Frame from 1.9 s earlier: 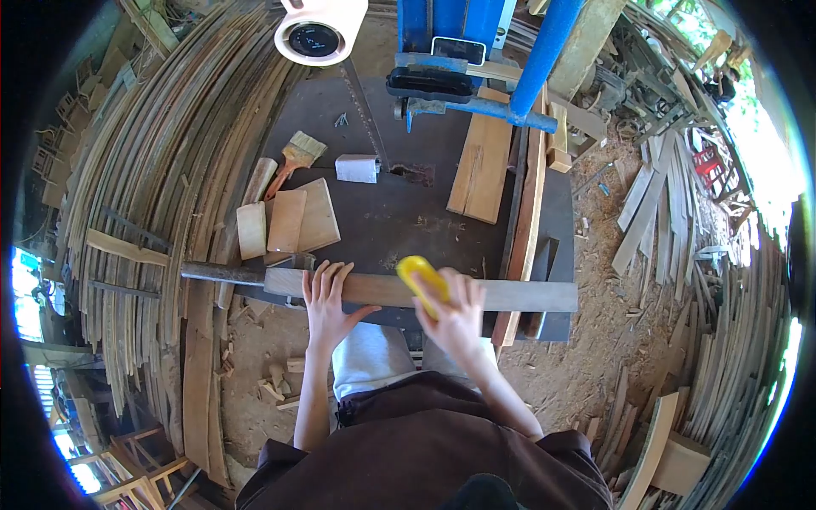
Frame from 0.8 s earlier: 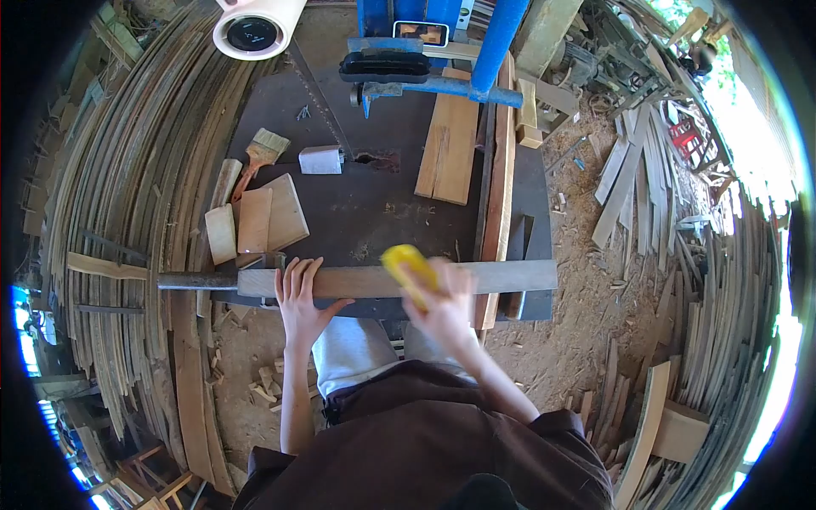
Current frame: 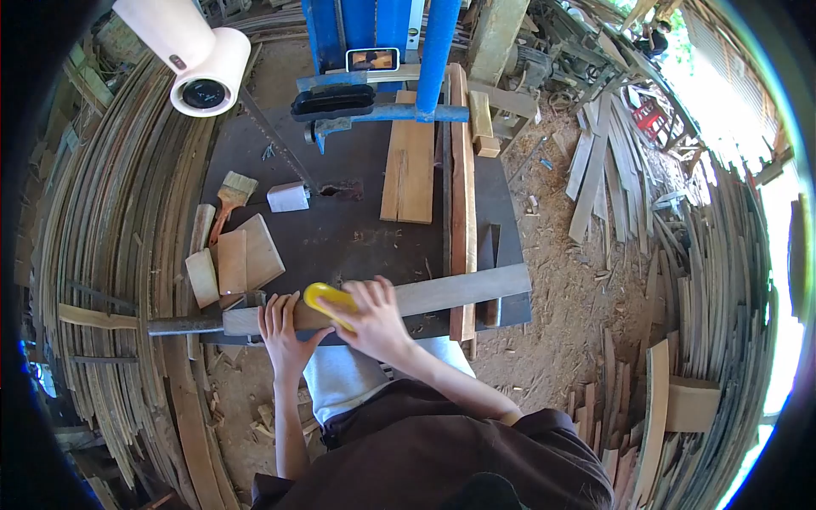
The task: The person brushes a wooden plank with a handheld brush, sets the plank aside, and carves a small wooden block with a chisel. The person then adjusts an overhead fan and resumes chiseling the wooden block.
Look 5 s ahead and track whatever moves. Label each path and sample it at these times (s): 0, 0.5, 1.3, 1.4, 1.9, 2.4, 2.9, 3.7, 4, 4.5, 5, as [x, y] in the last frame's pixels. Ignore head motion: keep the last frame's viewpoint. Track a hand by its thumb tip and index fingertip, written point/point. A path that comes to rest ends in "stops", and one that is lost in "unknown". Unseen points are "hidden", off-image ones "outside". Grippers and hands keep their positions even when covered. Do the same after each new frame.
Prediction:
yellow scrub brush: [331, 303] [447, 278] [506, 274] [436, 280] [329, 316] [331, 309] [357, 300] [324, 309] [350, 296] [281, 305] [260, 312]
long gray wooden plank: [402, 300] [380, 305] [368, 307] [368, 307] [372, 307] [372, 307] [400, 301] [373, 306] [397, 301] [369, 306] [369, 306]
left hand: [329, 328]/[293, 294] [331, 327]/[295, 293] [330, 328]/[294, 291] [331, 328]/[286, 287] [350, 344]/[325, 296] [355, 330]/[325, 292] [386, 320]/[352, 277] [365, 321]/[327, 290] [394, 312]/[363, 278] [316, 307]/[277, 286] [283, 310]/[256, 301]
right hand: [337, 322]/[318, 299] [443, 295]/[442, 266] [502, 288]/[506, 262] [435, 298]/[431, 269] [381, 295]/[373, 272] [409, 272]/[411, 271] stops

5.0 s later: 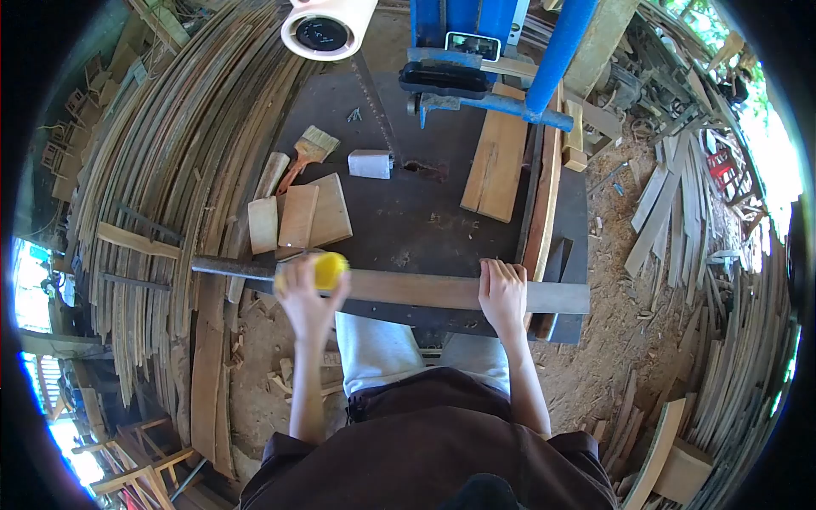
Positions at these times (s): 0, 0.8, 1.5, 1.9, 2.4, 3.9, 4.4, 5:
yellow scrub brush: [319, 272] [372, 278] [374, 277] [375, 276] [374, 278] [331, 262] [383, 269] [453, 273]
long gray wooden plank: [433, 291] [435, 291] [435, 291] [435, 291] [435, 291] [418, 289] [426, 290] [391, 289]
left hand: [344, 275]/[317, 260] [411, 294]/[387, 258] [409, 292]/[386, 254] [408, 292]/[386, 255] [408, 294]/[385, 256] [368, 263]/[334, 245] [421, 288]/[395, 252] [489, 293]/[467, 255]
right hand: [484, 266]/[485, 268] [587, 383]/[591, 377] [556, 428]/[552, 426] [554, 436]/[549, 434] [559, 439]/[554, 438] [581, 297]/[589, 282] stops

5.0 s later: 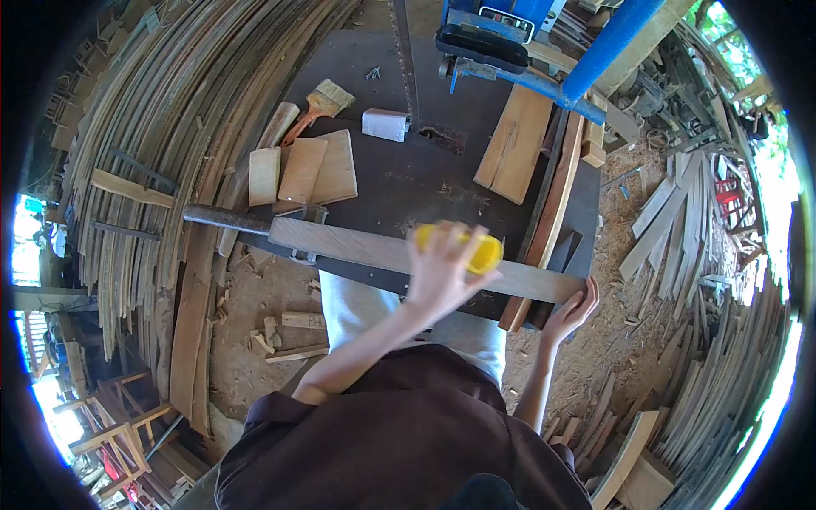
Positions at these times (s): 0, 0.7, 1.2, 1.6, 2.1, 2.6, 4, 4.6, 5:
yellow scrub brush: [462, 247] [291, 234] [479, 274] [412, 255] [626, 307] [599, 295] [569, 297] [597, 200] [583, 195]
long gray wooden plank: [403, 256] [423, 256] [423, 256] [382, 253] [397, 269] [277, 229] [262, 168] [251, 174] [251, 174]
left hand: [496, 274]/[479, 231] [317, 239]/[284, 213] [471, 298]/[481, 230] [384, 271]/[381, 228] [387, 280]/[371, 239] [242, 305]/[204, 289] [259, 209]/[235, 195] [377, 308]/[388, 299] [346, 313]/[355, 301]
right hand: [582, 292]/[590, 278] [586, 292]/[597, 279] [466, 290]/[473, 256] [415, 282]/[395, 255] [619, 313]/[631, 296] [598, 302]/[609, 284] [565, 308]/[582, 283] [587, 190]/[611, 185] [584, 142]/[604, 148]

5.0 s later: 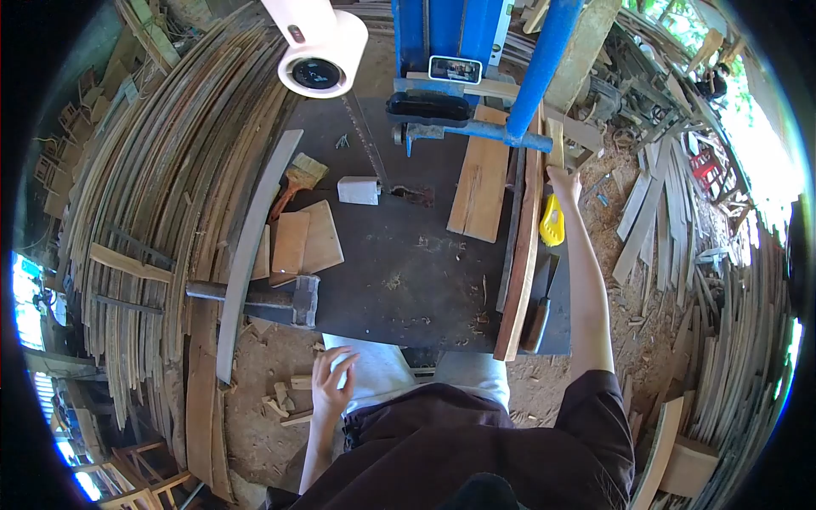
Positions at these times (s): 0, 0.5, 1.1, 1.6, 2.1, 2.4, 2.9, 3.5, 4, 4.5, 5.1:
small wooden block: [556, 171] [517, 221] [416, 297] [417, 299] [417, 298] [418, 298] [419, 299] [419, 299] [412, 303] stops
dark steel chisel: [544, 301] [544, 301] [557, 292] [565, 287] [432, 339] [433, 336] [432, 331] [434, 334] [433, 335] [432, 334] [427, 330]
left hand: [349, 368]/[354, 357] [370, 360]/[371, 344] [425, 315]/[408, 278] [424, 317]/[402, 282] [417, 319]/[398, 283] [417, 318]/[407, 287] [417, 317]/[387, 284] [420, 320]/[392, 287] [417, 319]/[394, 285] [413, 317]/[402, 296] [413, 319]/[403, 297]
right hand: [546, 167]/[567, 167] [509, 243]/[521, 211] [520, 278]/[531, 261] [552, 307]/[563, 298] [444, 366]/[433, 335] [442, 366]/[435, 334] [445, 362]/[433, 329] [447, 365]/[434, 334] [445, 366]/[433, 334] [444, 364]/[432, 333] [439, 361]/[429, 331]

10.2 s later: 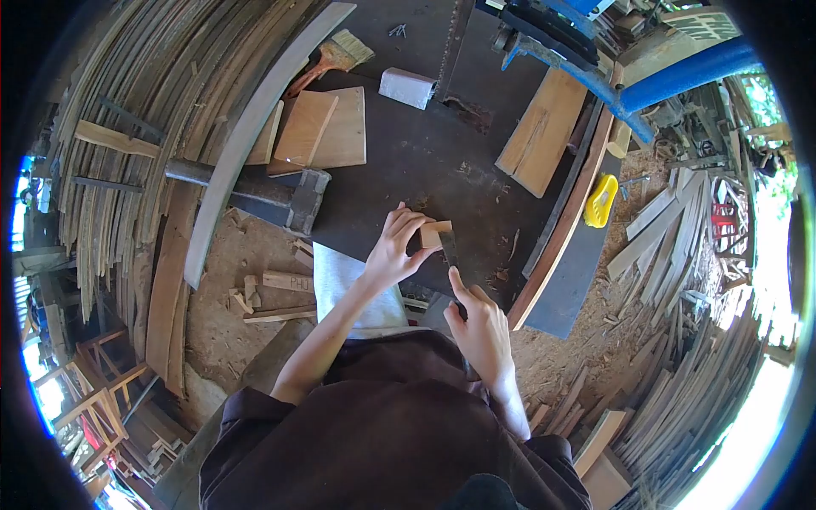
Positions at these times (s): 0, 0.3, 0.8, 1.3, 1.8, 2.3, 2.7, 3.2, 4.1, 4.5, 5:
dark steel chisel: [453, 266] [452, 265] [454, 268] [453, 267] [452, 260] [464, 285] [454, 287] [452, 285] [449, 271] [450, 279] [447, 264]
left hand: [434, 249]/[428, 221] [434, 250]/[429, 221] [430, 248]/[428, 220] [432, 250]/[427, 221] [435, 249]/[428, 220] [442, 263]/[423, 203] [437, 256]/[425, 209] [431, 256]/[423, 228] stops
right hand: [456, 308]/[455, 271] [454, 308]/[454, 271] [456, 306]/[454, 269] [454, 306]/[454, 271] [454, 300]/[454, 263] [467, 324]/[467, 286] [458, 326]/[457, 289] [457, 324]/[454, 288] [453, 312]/[449, 274] [456, 318]/[451, 283] [451, 305]/[449, 268]

